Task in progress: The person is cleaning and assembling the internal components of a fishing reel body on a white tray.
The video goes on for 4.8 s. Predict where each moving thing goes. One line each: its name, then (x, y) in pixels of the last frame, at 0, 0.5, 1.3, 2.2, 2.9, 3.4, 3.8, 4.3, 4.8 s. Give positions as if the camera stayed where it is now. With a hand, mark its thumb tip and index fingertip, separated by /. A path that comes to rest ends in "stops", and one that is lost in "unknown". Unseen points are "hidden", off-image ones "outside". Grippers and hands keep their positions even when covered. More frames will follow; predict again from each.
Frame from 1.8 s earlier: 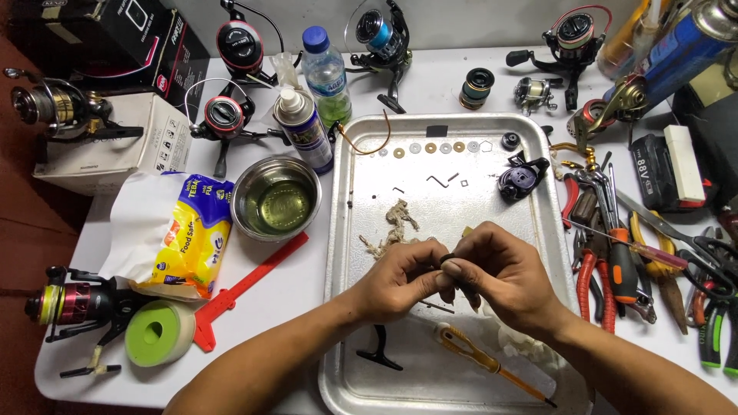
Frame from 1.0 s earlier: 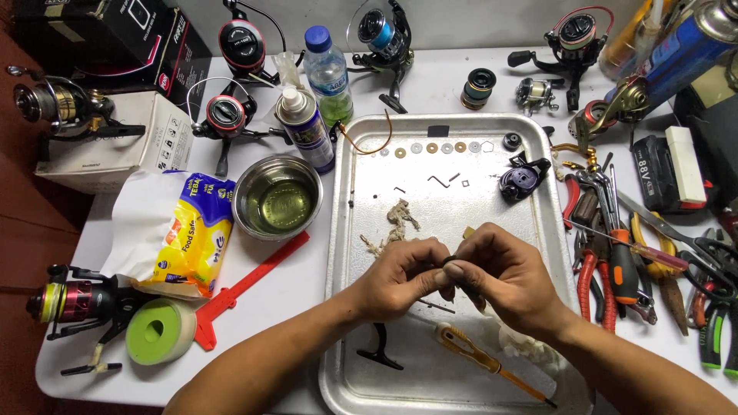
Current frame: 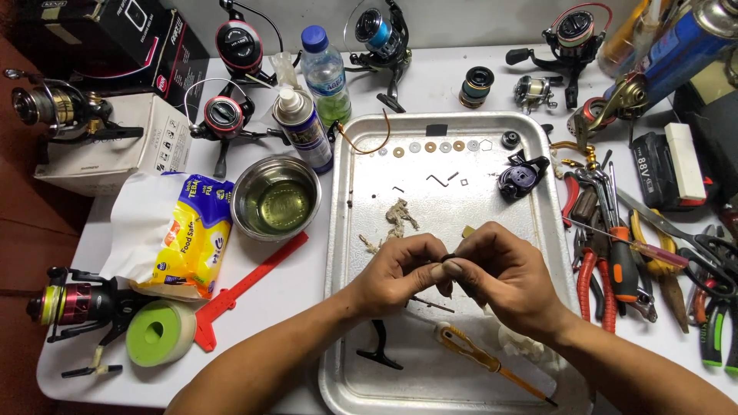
small gray-green piece of sandpaper: (447, 258) (455, 258) (454, 258) (448, 267) (445, 268) (445, 274) (445, 270) (448, 280) (448, 276)
left hand: (450, 269)/(455, 275) (447, 268)/(452, 271) (441, 262)/(449, 265) (440, 261)/(446, 264) (441, 269)/(448, 281) (436, 262)/(445, 275) (441, 269)/(446, 283) stops
right hand: (445, 262)/(449, 256) (459, 259)/(463, 255) (458, 260)/(461, 262) (449, 265)/(453, 274) (445, 275)/(451, 281) (452, 272)/(456, 280) (446, 275)/(455, 287) (448, 286)/(463, 298) (446, 283)/(460, 296)

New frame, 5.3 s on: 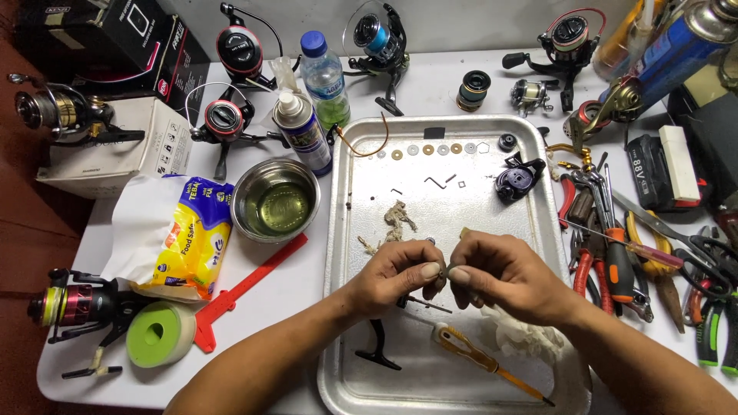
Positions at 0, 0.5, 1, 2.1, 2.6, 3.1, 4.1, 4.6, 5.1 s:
small gray-green piece of sandpaper: (446, 272) (440, 280) (453, 258) (450, 266) (444, 276) (443, 276) (446, 277) (439, 275) (440, 270)
right hand: (452, 274)/(455, 281) (442, 286)/(453, 292) (459, 258)/(462, 257) (457, 265)/(455, 261) (448, 280)/(450, 279) (448, 277)/(451, 276) (449, 279)/(452, 282) (444, 278)/(451, 282) (446, 273)/(448, 274)

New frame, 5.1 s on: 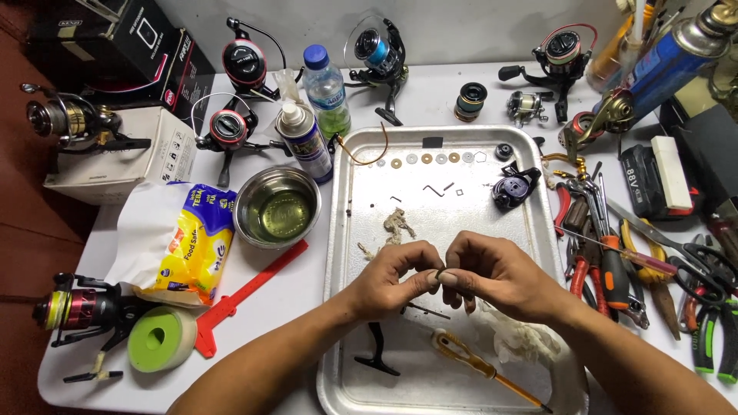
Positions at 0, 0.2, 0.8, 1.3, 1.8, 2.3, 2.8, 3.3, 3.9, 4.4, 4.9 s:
small gray-green piece of sandpaper: (438, 276) (443, 275) (440, 270) (444, 275) (437, 273) (442, 270) (445, 267) (439, 263) (438, 268) (445, 261) (439, 268)
left hand: (446, 277)/(448, 281) (444, 272)/(449, 282) (446, 274)/(450, 280) (449, 279)/(454, 282) (450, 277)/(452, 281) (446, 273)/(448, 277) (437, 267)/(442, 270) (447, 273)/(449, 277) (439, 274)/(440, 280) (434, 266)/(440, 268) (443, 271)/(446, 277)
right hand: (443, 278)/(445, 280) (445, 279)/(447, 279) (444, 275)/(447, 277) (445, 279)/(447, 277) (445, 277)/(449, 277) (446, 274)/(448, 274) (449, 268)/(453, 274) (444, 267)/(446, 273) (443, 274)/(448, 278) (451, 262)/(454, 268) (441, 272)/(445, 280)

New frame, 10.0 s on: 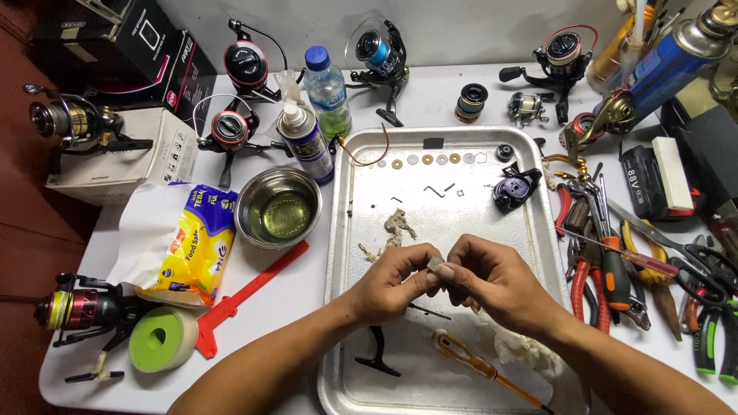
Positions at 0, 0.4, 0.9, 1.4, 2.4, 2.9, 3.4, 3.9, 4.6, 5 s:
small gray-green piece of sandpaper: (435, 264) (441, 265) (433, 267) (441, 270) (445, 263) (441, 269) (438, 274) stops
left hand: (442, 273)/(445, 283) (434, 270)/(437, 276) (445, 280)/(445, 280) (437, 270)/(439, 274) (434, 265)/(439, 267) (440, 273)/(447, 277) (439, 276)/(444, 279) stops
right hand: (440, 266)/(446, 278) (448, 267)/(453, 281) (439, 269)/(445, 284) (445, 270)/(449, 282) (450, 262)/(454, 273) (444, 269)/(448, 280) (441, 274)/(448, 284) stops

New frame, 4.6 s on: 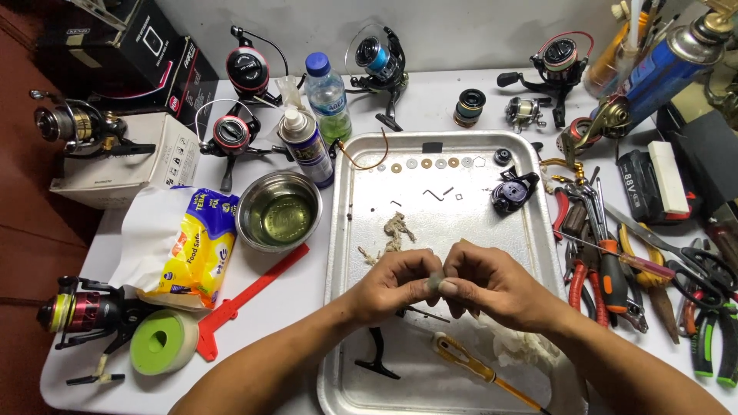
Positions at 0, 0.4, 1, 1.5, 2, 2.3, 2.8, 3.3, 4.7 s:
left hand: (440, 283)/(445, 291) (438, 281)/(445, 285) (440, 279)/(445, 288) (440, 277)/(442, 285) (434, 270)/(440, 279) (438, 279)/(440, 290) (430, 273)/(435, 284) (440, 278)/(440, 290) (432, 274)/(435, 280)
right hand: (442, 284)/(448, 290) (441, 281)/(447, 287) (441, 279)/(449, 289) (439, 275)/(444, 287) (444, 273)/(443, 277) (443, 283)/(445, 289) (452, 271)/(446, 273) (442, 284)/(440, 279) (451, 278)/(446, 265)

